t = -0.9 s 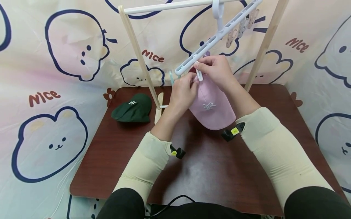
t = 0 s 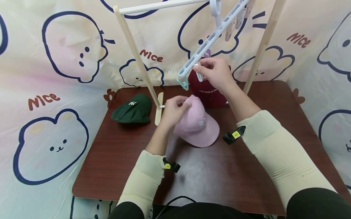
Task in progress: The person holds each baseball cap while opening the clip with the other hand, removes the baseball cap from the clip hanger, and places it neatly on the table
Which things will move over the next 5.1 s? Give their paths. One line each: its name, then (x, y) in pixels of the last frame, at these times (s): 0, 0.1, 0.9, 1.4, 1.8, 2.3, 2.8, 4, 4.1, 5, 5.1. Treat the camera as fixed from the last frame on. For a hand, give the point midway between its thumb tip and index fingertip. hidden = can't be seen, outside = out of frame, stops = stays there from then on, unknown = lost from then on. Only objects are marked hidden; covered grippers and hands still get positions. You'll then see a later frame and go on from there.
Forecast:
pink baseball cap: (195, 122) (189, 123) (179, 101) (180, 100) (172, 99) stops
dark red baseball cap: (207, 90) (207, 90) (207, 90) (207, 90) (207, 90) (207, 90) (207, 90) (215, 94) stops
pale blue clip hanger: (217, 33) (216, 33) (216, 33) (214, 34) (213, 35) (210, 36) (214, 35) (224, 34) stops
left hand: (186, 101) (180, 101) (163, 101) (163, 100) (186, 75) (185, 69) (199, 99) (206, 68) (206, 69) (210, 71) (210, 73)
right hand: (191, 64) (191, 64) (192, 65) (190, 66) (188, 66) (201, 50) (196, 54) (203, 52) (203, 52) (207, 51) (207, 51)

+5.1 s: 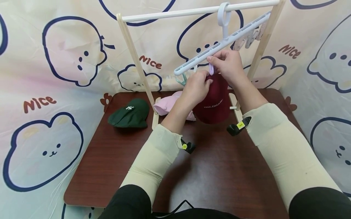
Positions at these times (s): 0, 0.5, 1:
dark red baseball cap: (212, 101) (213, 113) (213, 129)
left hand: (208, 79) (209, 93) (201, 110)

